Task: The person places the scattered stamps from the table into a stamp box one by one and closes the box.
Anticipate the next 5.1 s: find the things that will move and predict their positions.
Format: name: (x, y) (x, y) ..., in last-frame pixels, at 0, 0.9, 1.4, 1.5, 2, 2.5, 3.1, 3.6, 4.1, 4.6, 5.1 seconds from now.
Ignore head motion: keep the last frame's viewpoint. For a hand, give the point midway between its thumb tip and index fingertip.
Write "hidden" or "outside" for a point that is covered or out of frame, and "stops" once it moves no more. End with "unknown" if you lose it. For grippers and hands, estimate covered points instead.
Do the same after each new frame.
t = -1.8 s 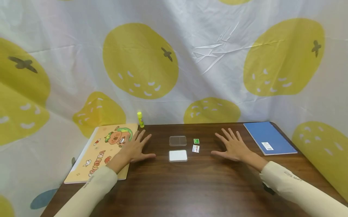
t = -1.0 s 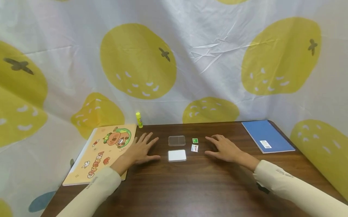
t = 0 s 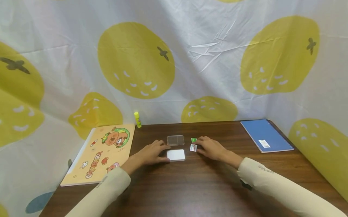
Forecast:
white stamp with red picture: (194, 148) (192, 152) (193, 152) (193, 153) (193, 153) (193, 153) (195, 151) (194, 152) (189, 148) (178, 152) (175, 155)
right hand: (195, 144) (193, 149) (194, 150) (194, 150) (195, 151) (194, 151) (195, 151) (194, 149) (189, 144) (179, 148) (177, 150)

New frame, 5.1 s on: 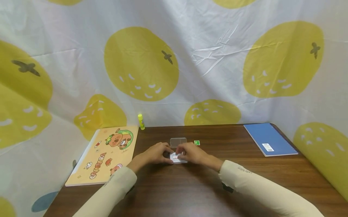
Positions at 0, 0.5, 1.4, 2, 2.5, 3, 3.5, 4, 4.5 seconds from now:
small green stamp: (197, 143) (197, 143) (197, 143) (196, 143) (196, 142) (197, 143) (197, 144) (196, 150) (196, 153)
right hand: (180, 152) (178, 153) (177, 152) (187, 146) (196, 140) (198, 139) (198, 142) (197, 147) (196, 150)

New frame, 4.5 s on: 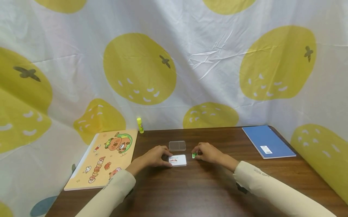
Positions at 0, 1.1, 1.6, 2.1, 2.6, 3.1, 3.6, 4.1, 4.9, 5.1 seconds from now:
small green stamp: (194, 156) (194, 156) (194, 157) (194, 157) (194, 156) (194, 158) (188, 154) (183, 158) stops
right hand: (194, 153) (194, 154) (195, 155) (194, 155) (194, 153) (194, 153) (190, 149) (184, 153) stops

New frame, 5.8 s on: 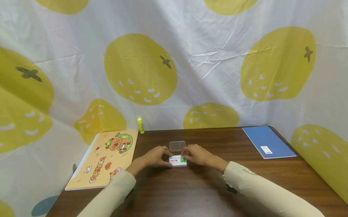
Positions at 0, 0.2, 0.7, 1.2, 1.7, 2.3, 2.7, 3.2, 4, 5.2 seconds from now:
clear plastic box lid: (177, 146) (177, 146) (177, 146) (177, 146) (176, 147) (178, 149) (178, 154) (177, 159) stops
left hand: (175, 158) (175, 155) (172, 149) (173, 145) (174, 147) (175, 148) (175, 153) (175, 158) stops
right hand: (185, 153) (186, 152) (189, 147) (185, 144) (183, 146) (185, 147) (187, 153) (186, 156) stops

